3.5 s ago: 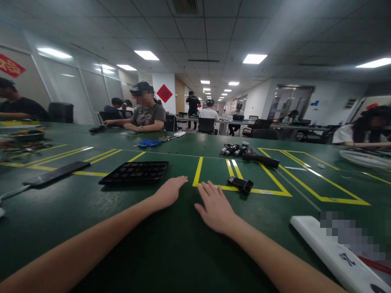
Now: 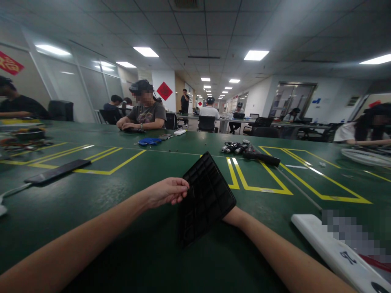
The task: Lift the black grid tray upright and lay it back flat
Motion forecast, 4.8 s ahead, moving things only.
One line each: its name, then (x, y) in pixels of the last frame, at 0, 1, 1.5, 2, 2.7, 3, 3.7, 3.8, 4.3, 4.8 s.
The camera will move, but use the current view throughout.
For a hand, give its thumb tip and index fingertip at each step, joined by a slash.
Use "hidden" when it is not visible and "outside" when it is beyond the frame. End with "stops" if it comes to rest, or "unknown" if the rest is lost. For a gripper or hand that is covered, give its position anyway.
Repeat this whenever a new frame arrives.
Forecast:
black grid tray: (206, 198) (205, 198) (204, 198) (204, 198) (162, 167) (155, 168) (136, 171) stops
small black plastic clamp: hidden hidden hidden hidden (229, 177) (239, 179) (240, 181) (240, 181) (240, 181) (237, 180)
left hand: (189, 191)/(188, 189) (191, 191)/(186, 198) (193, 192)/(190, 194) (190, 187)/(188, 186) (160, 171)/(153, 170) unknown
right hand: (204, 200)/(200, 187) (203, 201)/(200, 186) (204, 197)/(200, 186) (203, 197)/(197, 188) (228, 181)/(229, 168) (238, 181)/(243, 170) (214, 187)/(213, 176) (233, 180)/(235, 172) (236, 182)/(236, 177) (236, 182)/(237, 174)

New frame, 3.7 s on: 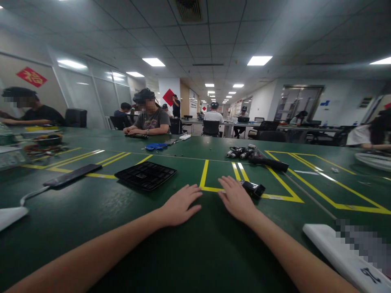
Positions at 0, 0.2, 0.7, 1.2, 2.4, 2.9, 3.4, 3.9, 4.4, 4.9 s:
black grid tray: (146, 175) (146, 175) (146, 175) (147, 177) (215, 205) stops
small black plastic clamp: (253, 190) (253, 190) (253, 190) (245, 187) hidden hidden hidden hidden hidden hidden
left hand: (198, 205)/(203, 194) (207, 224)/(212, 206) (176, 188)/(179, 189) (145, 161)/(149, 166) (203, 204)/(201, 195) (187, 184)/(186, 188) (199, 198)/(196, 197) (195, 199)/(195, 201) (197, 199)/(199, 199) (196, 196)/(196, 194)
right hand: (220, 193)/(219, 182) (240, 186)/(242, 177) (243, 188)/(243, 183) (243, 188)/(244, 180) (211, 209)/(206, 189) (213, 207)/(204, 196) (211, 207)/(203, 197) (212, 205)/(205, 200) (211, 205)/(202, 197) (209, 205)/(204, 191)

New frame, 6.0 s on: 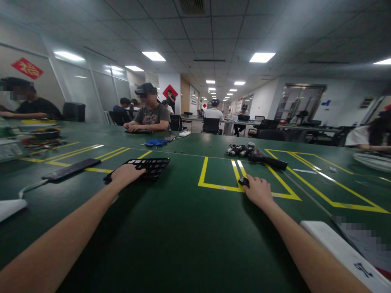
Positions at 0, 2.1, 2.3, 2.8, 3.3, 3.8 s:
black grid tray: (139, 169) (143, 170) (163, 177) (211, 194) (211, 200) (211, 200)
right hand: (245, 185)/(248, 176) (247, 185)/(250, 176) (239, 186)/(239, 179) (213, 201)/(209, 190) (210, 202)/(202, 194) unknown

